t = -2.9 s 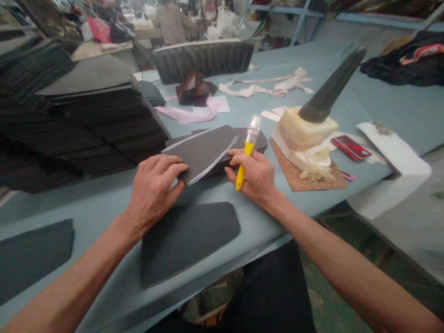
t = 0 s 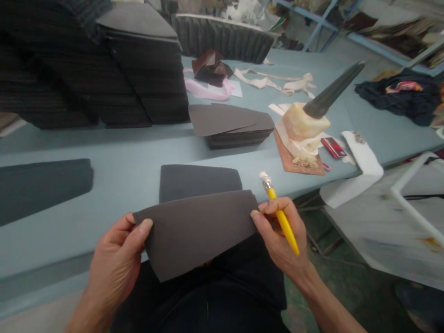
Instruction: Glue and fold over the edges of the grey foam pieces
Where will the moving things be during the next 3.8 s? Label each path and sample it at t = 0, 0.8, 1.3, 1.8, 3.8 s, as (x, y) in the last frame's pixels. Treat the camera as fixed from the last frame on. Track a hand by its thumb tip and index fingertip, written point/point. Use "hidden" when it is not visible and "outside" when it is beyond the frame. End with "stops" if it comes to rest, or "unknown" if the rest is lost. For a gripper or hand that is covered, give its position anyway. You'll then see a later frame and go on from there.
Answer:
yellow-handled glue brush: (279, 212) (288, 210) (274, 200) (253, 173) (250, 166)
tapered grey foam piece: (198, 229) (211, 223) (202, 212) (196, 185) (203, 183)
left hand: (155, 220)/(148, 220) (165, 228)/(160, 225) (164, 232)/(145, 214) (161, 199)/(156, 193) (166, 193)/(166, 190)
right hand: (252, 212)/(264, 216) (257, 221)/(270, 226) (246, 210)/(259, 210) (234, 184)/(243, 182) (233, 178)/(245, 171)

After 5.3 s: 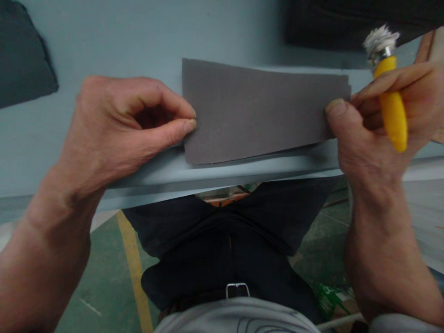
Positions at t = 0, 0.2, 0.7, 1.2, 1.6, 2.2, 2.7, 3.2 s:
yellow-handled glue brush: (388, 87) (389, 87) (394, 83) (401, 78) (403, 77) (399, 78) stops
left hand: (198, 123)/(191, 119) (198, 128)/(192, 123) (202, 136)/(191, 118) (205, 134)/(191, 114) (202, 130)/(192, 117) (203, 130)/(193, 118) (204, 133)/(194, 117) (201, 134)/(193, 118)
right hand: (318, 111)/(345, 99) (319, 110)/(345, 100) (326, 104)/(346, 106) (332, 109)/(352, 109) (327, 114)/(357, 109) (322, 116)/(354, 110) (320, 117)/(353, 109) (319, 118)/(351, 108)

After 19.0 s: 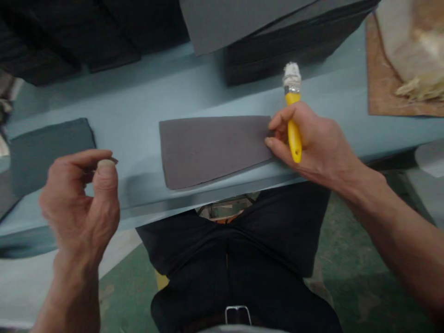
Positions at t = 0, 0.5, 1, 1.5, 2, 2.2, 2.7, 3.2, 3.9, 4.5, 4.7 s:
left hand: (110, 164)/(110, 154) (162, 197)/(159, 193) (170, 188)/(168, 182) (162, 188)/(169, 178) (158, 185)/(170, 178) (157, 184)/(167, 175) (170, 192)/(171, 186) (164, 190)/(168, 187) (159, 190)/(169, 174) (167, 200)/(175, 168) (166, 198)/(181, 171)

